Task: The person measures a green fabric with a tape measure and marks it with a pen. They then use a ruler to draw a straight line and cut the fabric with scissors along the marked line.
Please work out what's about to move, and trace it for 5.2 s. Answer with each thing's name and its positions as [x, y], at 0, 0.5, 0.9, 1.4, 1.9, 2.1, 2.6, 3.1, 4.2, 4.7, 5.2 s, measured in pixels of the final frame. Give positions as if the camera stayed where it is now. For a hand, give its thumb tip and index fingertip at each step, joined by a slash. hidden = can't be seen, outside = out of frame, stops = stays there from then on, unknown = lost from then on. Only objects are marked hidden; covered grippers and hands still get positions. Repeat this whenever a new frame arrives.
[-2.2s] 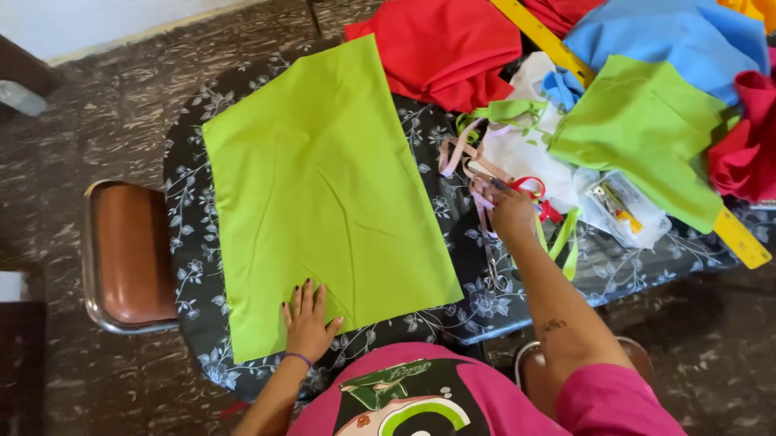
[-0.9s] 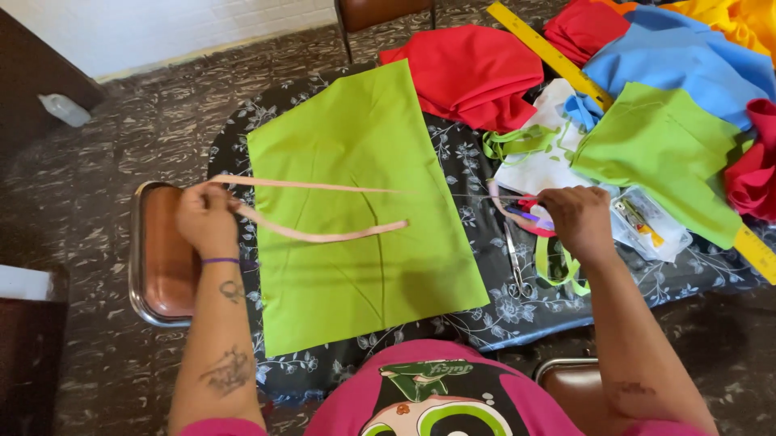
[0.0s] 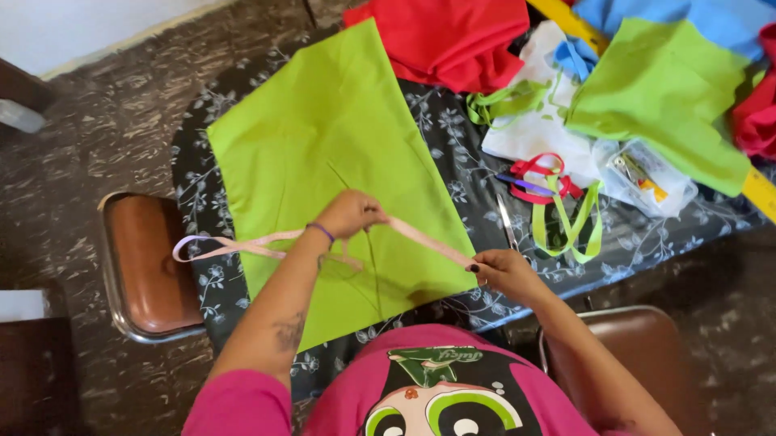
pink tape measure: [297, 235] [419, 194] [426, 191] [431, 198] [445, 203] [443, 197] [431, 189] [431, 187] [351, 195] [352, 186] [352, 175]
left hand: [386, 221]/[382, 223] [414, 183]/[408, 184] [423, 183]/[418, 182] [420, 183]/[421, 180] [431, 188]/[429, 186] [424, 187]/[428, 185] [423, 175]/[426, 176] [423, 177]/[427, 179] [424, 141]/[421, 150] [411, 142]/[414, 143] [431, 160]/[419, 134]
right hand: [477, 266]/[470, 270] [479, 274]/[479, 288] [483, 276]/[487, 288] [477, 280]/[482, 278] [469, 283]/[480, 281] [472, 285]/[478, 287] [474, 283]/[482, 279] [470, 284]/[479, 286] [479, 277]/[485, 284] stops

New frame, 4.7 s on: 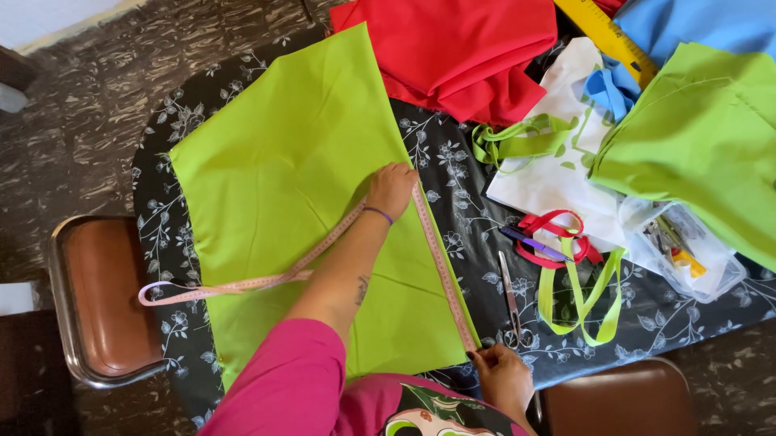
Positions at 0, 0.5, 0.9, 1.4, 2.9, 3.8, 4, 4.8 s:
pink tape measure: [333, 235] [332, 226] [337, 224] [330, 236] [325, 241] [334, 217] [318, 233] [292, 189]
purple pen: [535, 246] [535, 246] [535, 246] [499, 192] [458, 204] [445, 330] [378, 356] [391, 368]
left hand: [405, 182]/[408, 183] [426, 213]/[413, 178] [425, 216]/[412, 178] [423, 215]/[409, 177] [420, 213]/[407, 177] [361, 354]/[365, 342] [356, 329]/[373, 328] [263, 162]/[262, 150]
right hand: [471, 354]/[478, 361] [471, 356]/[477, 362] [517, 278]/[515, 276] [473, 195]/[480, 193] [432, 187]/[442, 195] [452, 324]/[456, 321] [376, 357]/[372, 349] [378, 359]/[381, 365]

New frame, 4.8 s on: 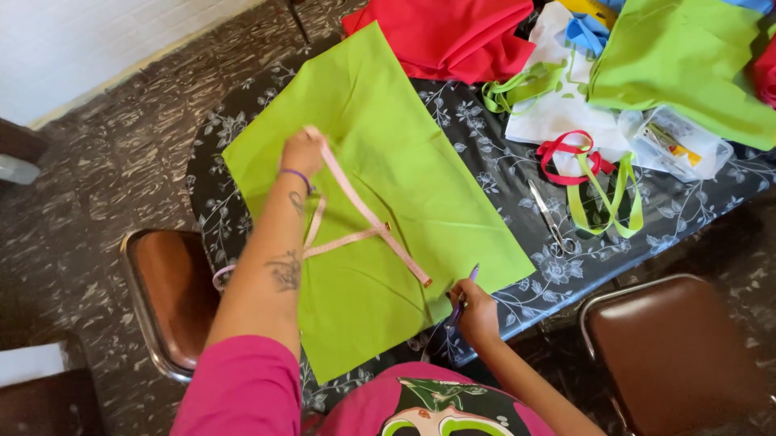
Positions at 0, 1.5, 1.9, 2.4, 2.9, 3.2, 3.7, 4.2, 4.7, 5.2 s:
pink tape measure: [337, 173] [317, 157] [317, 157] [317, 157] [317, 157] [317, 157] [317, 157] [310, 162] [309, 175] [311, 176]
purple pen: [463, 297] [509, 273] [509, 272] [508, 276] [532, 288] [535, 295] [487, 282] [419, 284] [419, 320] [420, 322]
left hand: [324, 137]/[319, 131] [497, 229]/[512, 212] [460, 156]/[464, 138] [496, 241]/[524, 234] [467, 172]/[473, 154] [457, 152]/[455, 127] [398, 272]/[380, 255] [390, 297]/[389, 292] [402, 308]/[396, 301] [398, 308]/[392, 302]
right hand: [448, 294]/[454, 296] [496, 275]/[505, 269] [498, 273]/[508, 268] [497, 280]/[508, 270] [512, 293]/[525, 288] [518, 298]/[532, 293] [466, 286]/[481, 274] [412, 288]/[420, 280] [411, 327]/[416, 312] [416, 335]/[418, 319]

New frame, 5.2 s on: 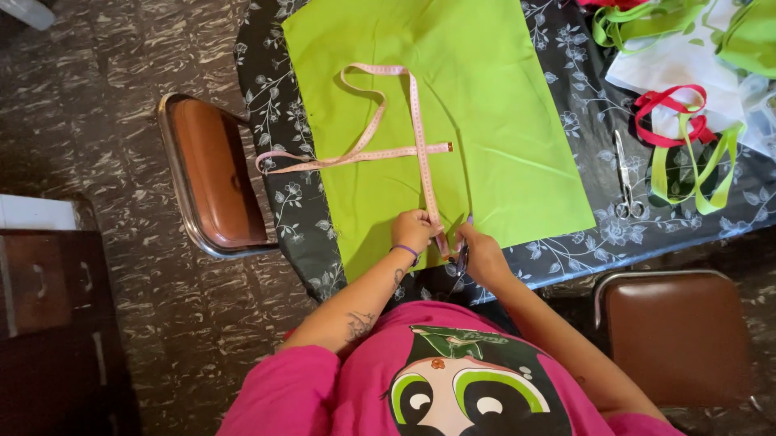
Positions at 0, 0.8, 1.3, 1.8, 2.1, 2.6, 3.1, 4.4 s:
pink tape measure: [376, 70] [377, 70] [378, 76] [367, 39] [367, 41] [367, 39] [367, 37] [367, 46]
purple pen: [464, 246] [462, 245] [463, 247] [464, 239] [465, 240] [466, 238] [468, 237] [438, 95]
left hand: [441, 229]/[435, 222] [441, 201]/[437, 208] [395, 63]/[386, 62] [418, 94]/[401, 105] [406, 92]/[403, 96] [395, 90]/[394, 82] [419, 131]/[397, 80] [413, 140]/[394, 89]
right hand: [454, 258]/[461, 243] [448, 256]/[459, 241] [460, 245]/[456, 240] [455, 254]/[456, 240] [459, 254]/[458, 239] [454, 254]/[458, 241] [456, 256]/[457, 240] [421, 98]/[419, 95]

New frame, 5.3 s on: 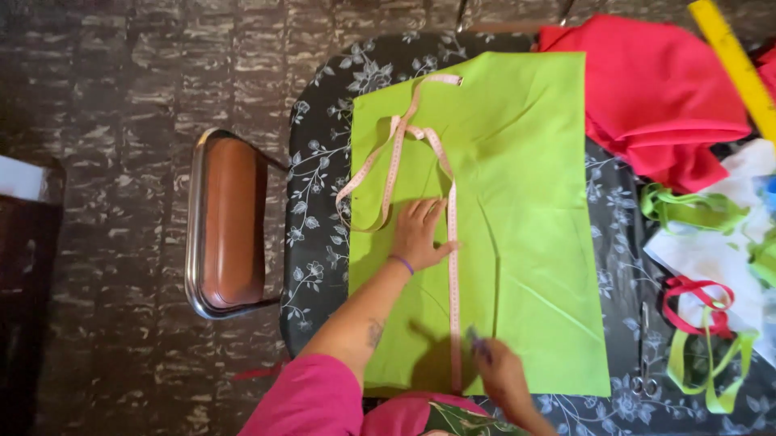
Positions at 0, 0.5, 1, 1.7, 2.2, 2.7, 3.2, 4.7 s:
pink tape measure: [430, 138] [434, 151] [384, 210] [362, 225] [364, 226] [364, 217] [364, 217] [379, 161]
purple pen: [480, 346] [451, 374] [468, 383] [404, 393] [397, 394] [394, 398] [394, 396] [376, 244]
left hand: [462, 242]/[445, 199] [450, 344]/[452, 339] [419, 299]/[395, 288] [367, 215]/[364, 215] [367, 213]/[363, 216] [368, 200]/[369, 204] [370, 203]/[365, 200] [358, 224]/[380, 204]
right hand: [477, 353]/[477, 358] [444, 379]/[459, 390] [453, 391]/[456, 384] [374, 393]/[384, 395] [368, 392]/[374, 401] [362, 392]/[371, 407] [374, 398]/[374, 409] [372, 227]/[375, 227]

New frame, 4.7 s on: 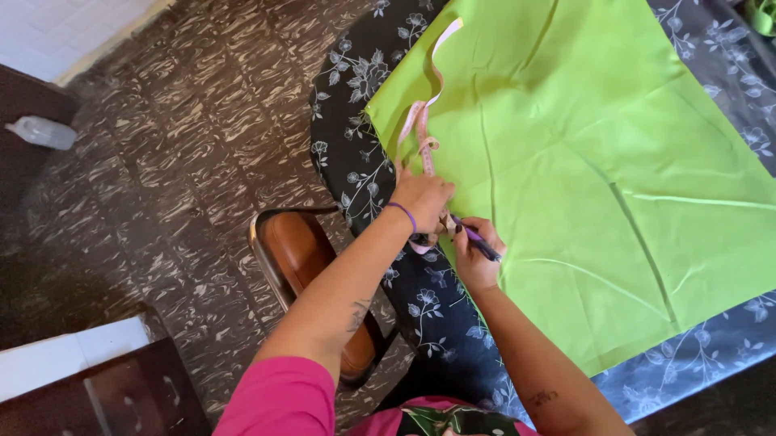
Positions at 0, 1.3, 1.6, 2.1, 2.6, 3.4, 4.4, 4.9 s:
pink tape measure: [427, 155] [421, 151] [472, 236] [557, 247] [650, 222] outside [770, 118] [770, 118]
purple pen: [477, 240] [510, 266] [660, 355] outside outside hidden hidden hidden
left hand: [442, 228]/[452, 196] [483, 224]/[474, 225] outside/[682, 434] unknown
right hand: [462, 225]/[464, 223] [498, 255]/[501, 239] [619, 340]/[651, 327] outside outside outside unknown

